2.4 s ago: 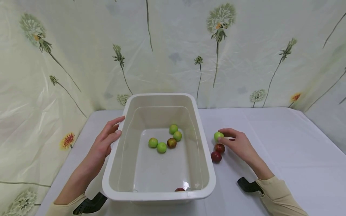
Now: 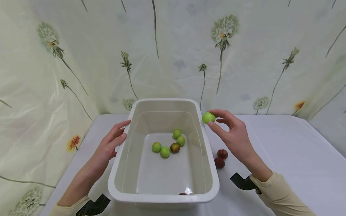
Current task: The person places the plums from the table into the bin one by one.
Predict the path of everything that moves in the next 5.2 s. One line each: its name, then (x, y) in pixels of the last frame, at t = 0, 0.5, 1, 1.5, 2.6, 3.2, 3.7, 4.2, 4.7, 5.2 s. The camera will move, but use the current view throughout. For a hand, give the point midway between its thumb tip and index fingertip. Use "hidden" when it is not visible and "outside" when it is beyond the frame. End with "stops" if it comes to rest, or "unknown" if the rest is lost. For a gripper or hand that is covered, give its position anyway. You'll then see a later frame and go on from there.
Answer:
green plum: (208, 118) (194, 118) (181, 125) (178, 134) (177, 156) stops
right hand: (214, 118) (200, 118) (187, 126) (184, 134) (199, 124) (216, 129) (225, 138) (223, 146) (225, 151) (227, 149)

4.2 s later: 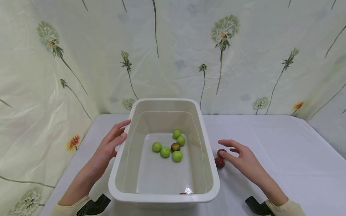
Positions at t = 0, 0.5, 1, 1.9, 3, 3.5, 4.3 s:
red plum: (222, 154) (223, 153) (225, 151) (227, 152) (226, 144) (226, 138) (220, 119)
right hand: (223, 146) (225, 150) (227, 149) (230, 150) (229, 141) (230, 136) (224, 118)

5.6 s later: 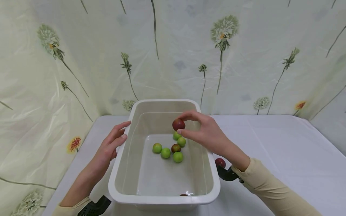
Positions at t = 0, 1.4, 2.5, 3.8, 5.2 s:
red plum: (178, 125) (174, 155) stops
right hand: (185, 124) (193, 123) (221, 130) (219, 151) (225, 157)

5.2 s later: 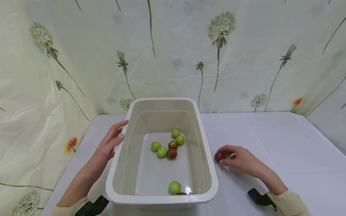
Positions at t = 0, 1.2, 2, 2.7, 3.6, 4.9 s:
dark red plum: (220, 157) (217, 144) (218, 140) (221, 124) (210, 108) (175, 126)
right hand: (223, 155) (222, 142) (222, 139) (226, 124) (215, 108) (182, 126)

